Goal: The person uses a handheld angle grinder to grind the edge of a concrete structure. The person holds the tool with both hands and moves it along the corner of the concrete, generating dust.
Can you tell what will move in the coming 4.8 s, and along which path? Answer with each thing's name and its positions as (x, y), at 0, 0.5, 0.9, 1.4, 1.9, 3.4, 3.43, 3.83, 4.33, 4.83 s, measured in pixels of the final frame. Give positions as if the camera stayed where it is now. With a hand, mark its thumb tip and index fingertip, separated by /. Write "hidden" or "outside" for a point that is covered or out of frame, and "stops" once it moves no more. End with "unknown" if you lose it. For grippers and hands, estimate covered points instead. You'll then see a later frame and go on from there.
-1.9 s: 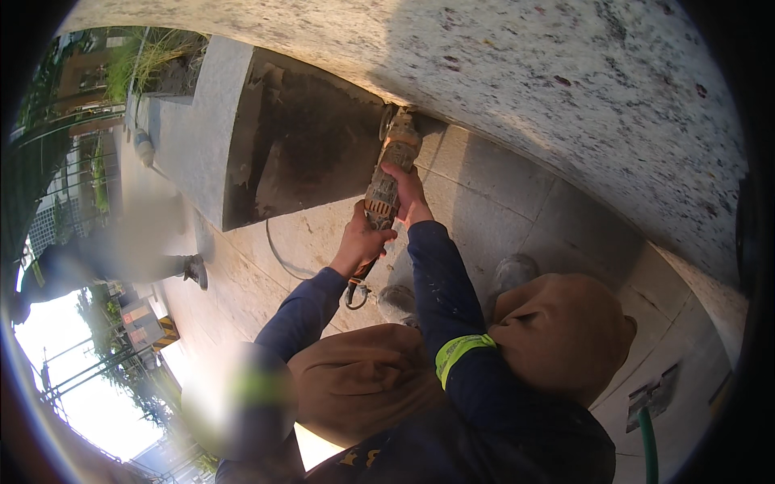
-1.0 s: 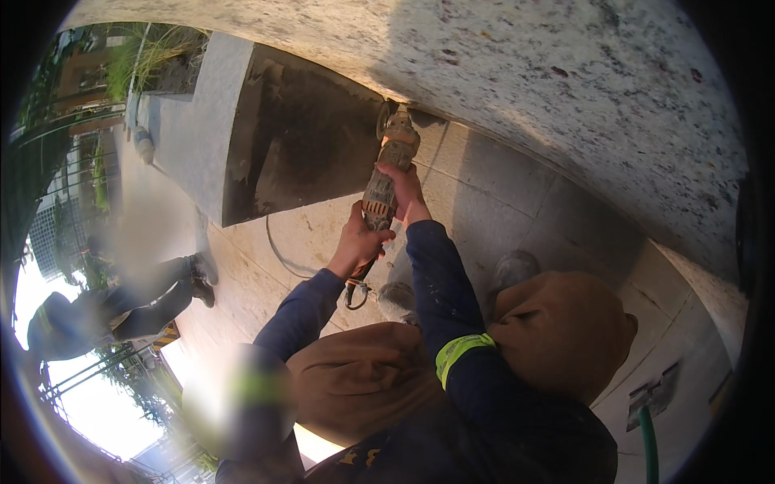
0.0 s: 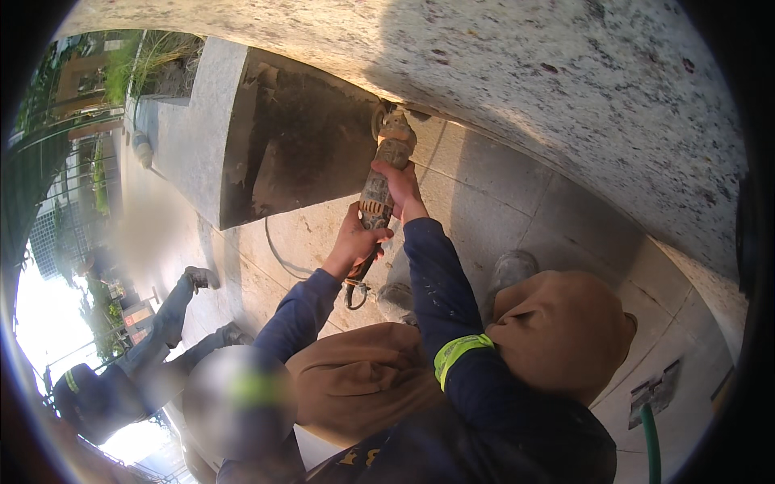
dusty orange angle grinder: (384, 174) (383, 173) (385, 172) (384, 173) (386, 172) (386, 173) (386, 172) (383, 173) (390, 191) (394, 179)
left hand: (392, 232)/(371, 207) (391, 232)/(373, 207) (391, 232)/(373, 207) (390, 231)/(373, 207) (391, 230)/(374, 207) (392, 232)/(375, 209) (393, 232)/(376, 210) (392, 233)/(375, 211) (392, 253)/(376, 224) (396, 241)/(372, 212)
right hand: (372, 163)/(390, 159) (370, 162)/(391, 158) (371, 162)/(392, 157) (370, 161)/(391, 158) (373, 161)/(395, 157) (372, 162)/(394, 156) (373, 162)/(394, 156) (371, 163)/(393, 156) (382, 179)/(396, 175) (392, 167)/(389, 168)

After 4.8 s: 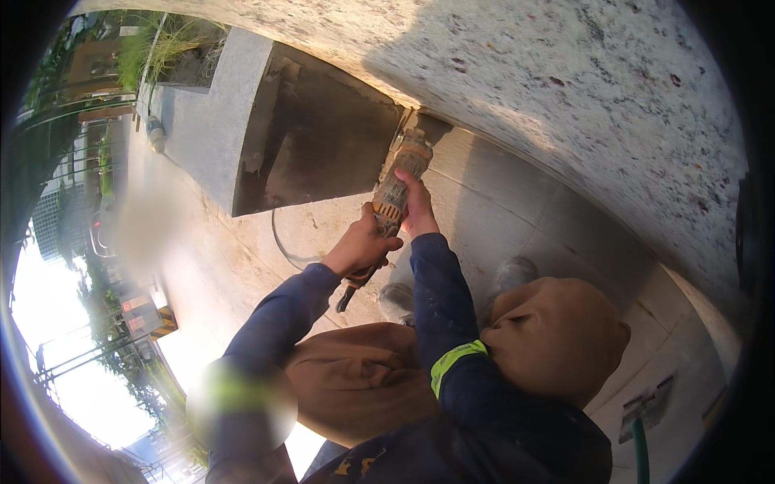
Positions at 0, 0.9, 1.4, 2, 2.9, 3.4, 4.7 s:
left hand: (399, 242)/(377, 213) (398, 228)/(376, 196) (393, 225)/(375, 193) (393, 228)/(375, 201) (390, 231)/(374, 199) (389, 232)/(373, 198) (386, 245)/(363, 211)
right hand: (398, 170)/(395, 170) (390, 158)/(389, 159) (392, 154)/(386, 157) (389, 156)/(387, 156) (386, 160)/(387, 161) (387, 159)/(387, 161) (380, 177)/(394, 172)

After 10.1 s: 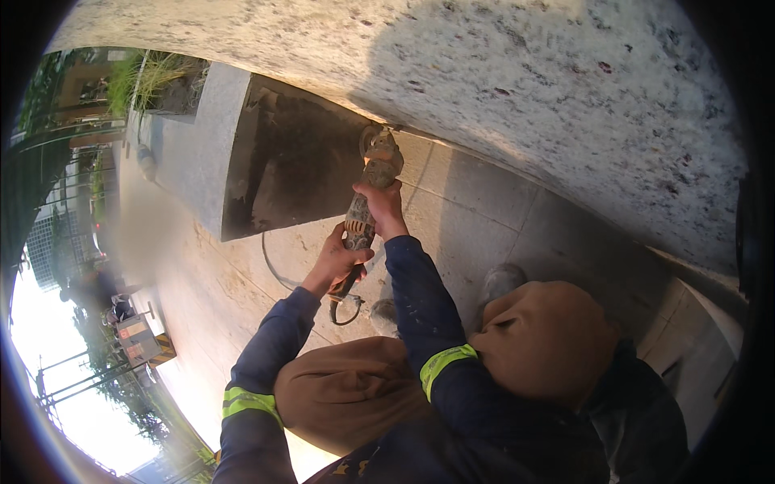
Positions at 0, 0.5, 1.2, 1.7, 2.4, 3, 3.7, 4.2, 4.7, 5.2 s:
dusty orange angle grinder: (368, 194) (369, 195) (368, 200) (366, 219) (369, 243) (382, 238) (377, 219) (373, 212) stops
left hand: (373, 254)/(359, 227) (373, 253)/(361, 229) (372, 259)/(358, 233) (360, 280)/(348, 246) (356, 303)/(342, 262) (369, 301)/(358, 258) (373, 280)/(349, 242) (376, 270)/(351, 237) stops
right hand: (357, 186)/(381, 181) (359, 186)/(382, 182) (357, 190)/(380, 186) (369, 196)/(371, 195) (366, 224)/(373, 220) (378, 222)/(390, 214) (371, 203)/(376, 198) (365, 197)/(375, 194) stops

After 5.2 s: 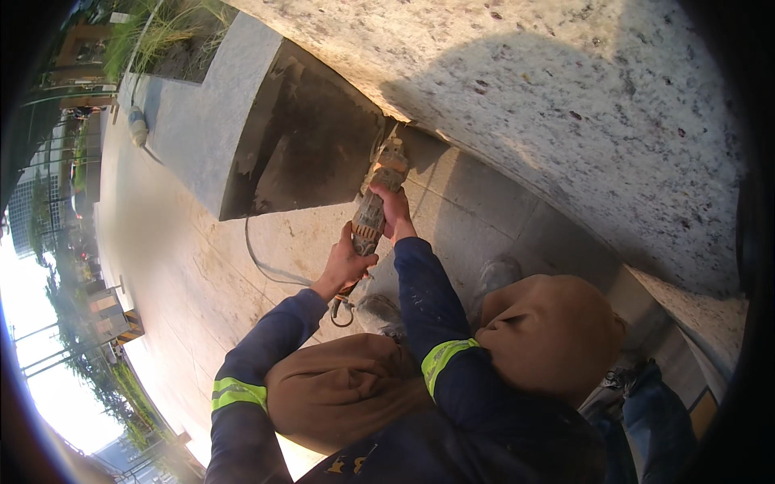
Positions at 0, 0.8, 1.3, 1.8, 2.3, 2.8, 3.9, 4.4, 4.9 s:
dusty orange angle grinder: (377, 198) (377, 198) (376, 198) (378, 195) (375, 198) (374, 197) (372, 202) (366, 221) (369, 203)
left hand: (375, 257)/(351, 224) (374, 257)/(348, 221) (374, 258)/(347, 223) (375, 257)/(349, 220) (370, 258)/(346, 223) (371, 257)/(346, 220) (368, 262)/(343, 225) (362, 282)/(336, 244) (367, 266)/(341, 230)
right hand: (371, 184)/(378, 182) (371, 183)/(378, 180) (370, 183)/(377, 181) (372, 181)/(377, 178) (367, 182)/(375, 179) (368, 181)/(375, 179) (366, 189)/(372, 185) (360, 211)/(369, 203) (361, 193)/(370, 189)

